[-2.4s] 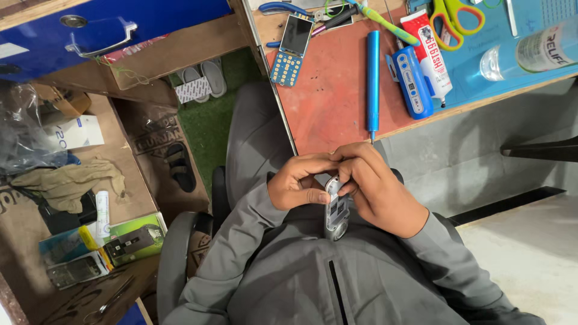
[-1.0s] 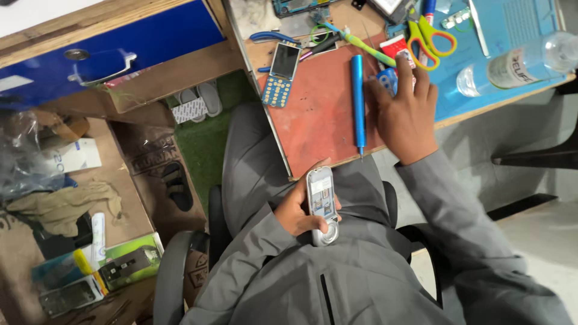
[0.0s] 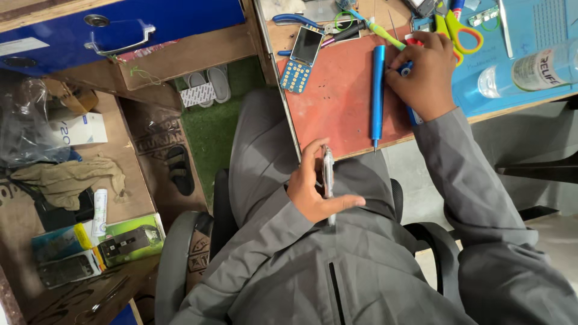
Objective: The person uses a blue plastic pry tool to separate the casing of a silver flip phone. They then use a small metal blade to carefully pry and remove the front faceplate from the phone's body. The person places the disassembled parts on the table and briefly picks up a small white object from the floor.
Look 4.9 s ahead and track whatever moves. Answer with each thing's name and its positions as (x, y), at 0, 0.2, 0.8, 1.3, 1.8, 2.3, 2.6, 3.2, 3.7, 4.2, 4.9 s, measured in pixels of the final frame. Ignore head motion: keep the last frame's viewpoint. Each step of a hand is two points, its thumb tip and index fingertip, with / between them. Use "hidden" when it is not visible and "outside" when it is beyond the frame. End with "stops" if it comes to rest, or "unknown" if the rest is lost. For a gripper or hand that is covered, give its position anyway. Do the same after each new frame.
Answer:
silver mobile phone: (329, 181) (327, 177) (336, 162) (337, 163) (338, 175) (337, 176) (327, 165) (324, 162) (327, 162) (332, 163) (340, 165)
small metal razor blade: hidden hidden hidden hidden (342, 201) (349, 200) (352, 187) (347, 179) (348, 178) (349, 181) (366, 179)
left hand: (359, 205)/(324, 141) (360, 198)/(322, 138) (376, 185)/(324, 127) (376, 183)/(317, 130) (366, 193)/(320, 147) (365, 208)/(323, 142) (367, 184)/(309, 134) (366, 173)/(302, 134) (365, 170)/(307, 134) (368, 189)/(320, 130) (367, 180)/(326, 136)
right hand: (395, 77)/(397, 72) (395, 74)/(400, 69) (406, 109)/(416, 114) (371, 187)/(387, 181) (347, 209)/(357, 200) (350, 203)/(365, 203) (357, 193)/(366, 190) (351, 181)/(368, 190) (351, 185)/(365, 194) (356, 188)/(362, 192) (373, 187)/(385, 191)

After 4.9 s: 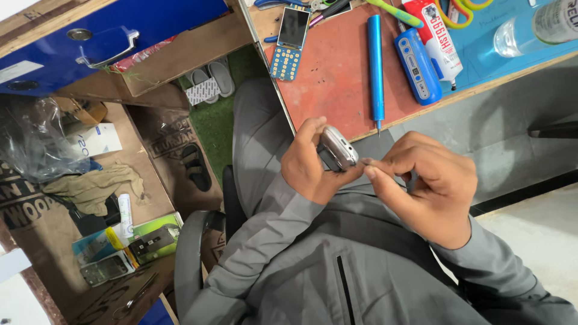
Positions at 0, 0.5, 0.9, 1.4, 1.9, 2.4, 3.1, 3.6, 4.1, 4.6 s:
silver mobile phone: (338, 149) (342, 156) (343, 162) (342, 166) (339, 164) (335, 160) (346, 179) (348, 183) stops
small metal razor blade: (364, 162) (361, 164) (358, 167) (359, 172) (357, 169) (360, 161) (363, 148) (365, 165) (365, 167) (359, 166)
left hand: (369, 162)/(319, 119) (358, 156)/(326, 130) (337, 161)/(329, 138) (348, 164)/(332, 139) (345, 165)/(325, 145) (332, 145)/(324, 148) (368, 221)/(341, 149) (367, 221)/(346, 161) (353, 216)/(351, 159) (350, 210)/(344, 165)
right hand: (371, 169)/(386, 173) (367, 169)/(380, 172) (366, 175)/(378, 177) (370, 176)/(373, 182) (367, 169)/(373, 177) (382, 155)/(384, 155) (348, 183)/(343, 137) (354, 190)/(342, 153) (358, 195)/(343, 158) (353, 189)/(336, 156)

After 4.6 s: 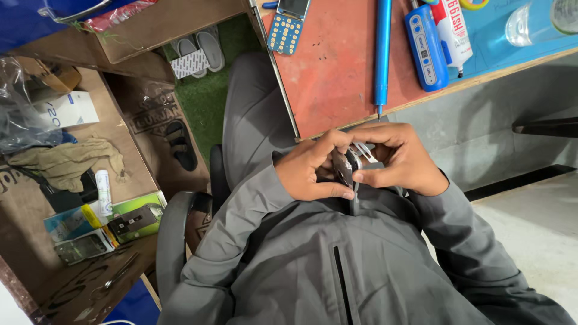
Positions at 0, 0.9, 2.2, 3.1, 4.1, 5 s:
silver mobile phone: (349, 171) (323, 118) (318, 113) (316, 113) (315, 114) (310, 111)
small metal razor blade: (364, 152) (355, 130) hidden (342, 123) hidden (350, 124)
left hand: (351, 197)/(349, 150) (321, 120)/(292, 111) (320, 114)/(287, 108) (323, 119)/(290, 106) (316, 117)/(284, 105) (303, 109)/(274, 102)
right hand: (356, 176)/(340, 139) (364, 132)/(364, 123) (348, 128)/(349, 119) (355, 124)/(349, 119) (356, 132)/(354, 126) (366, 126)/(358, 120)

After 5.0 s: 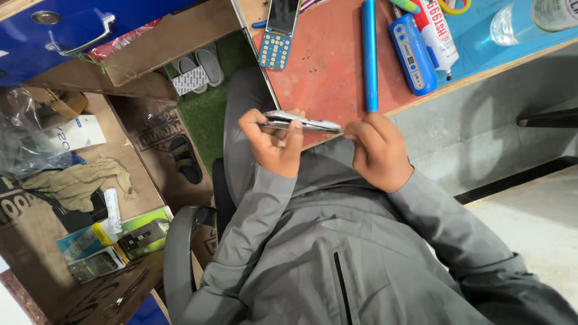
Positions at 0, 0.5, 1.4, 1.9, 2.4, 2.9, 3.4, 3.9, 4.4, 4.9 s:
small metal razor blade: (341, 133) (342, 132) (337, 128) (337, 128) (337, 128) (335, 131) (335, 127) (334, 133) (331, 129) (329, 127)
right hand: (356, 133)/(348, 129) (359, 137)/(348, 128) (348, 132)/(344, 124) (353, 135)/(340, 125) (348, 128)/(339, 124) (347, 131)/(338, 126) (348, 131)/(337, 124) (348, 130)/(338, 127) (342, 130)/(334, 127) (351, 131)/(332, 124)

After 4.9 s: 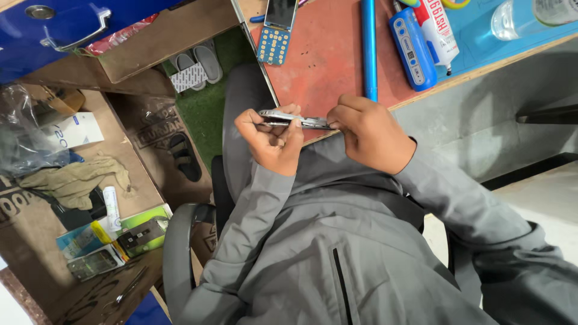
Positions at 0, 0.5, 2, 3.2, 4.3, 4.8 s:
left hand: (298, 123)/(266, 116) (298, 126)/(265, 115) (285, 118)/(257, 118) (285, 115)/(256, 111) (285, 119)/(257, 111) (290, 113)/(261, 103)
right hand: (351, 129)/(332, 121) (342, 128)/(333, 121) (348, 139)/(339, 128) (348, 118)/(348, 120) (347, 137)/(340, 125) (350, 128)/(346, 125)

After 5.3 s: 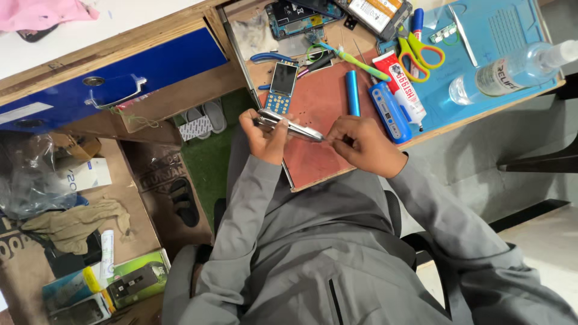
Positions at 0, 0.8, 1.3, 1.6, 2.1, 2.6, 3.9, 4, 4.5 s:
silver mobile phone: (291, 125) (290, 124) (290, 124) (291, 122) (300, 126) (322, 133) (310, 140) stops
small metal razor blade: (324, 138) (323, 136) (321, 136) (311, 141) (324, 141) hidden (342, 149) stops
left hand: (285, 121)/(263, 111) (285, 120)/(262, 111) (286, 119)/(263, 113) (286, 118)/(264, 112) (308, 128)/(273, 109) (319, 145)/(301, 105) (306, 145)/(287, 127) stops
right hand: (337, 143)/(331, 140) (333, 141)/(327, 136) (330, 146)/(327, 140) (320, 148)/(318, 146) (325, 140)/(326, 136) (335, 143)/(326, 141) (346, 156)/(347, 151) (341, 157)/(346, 156) (349, 154)/(347, 147)

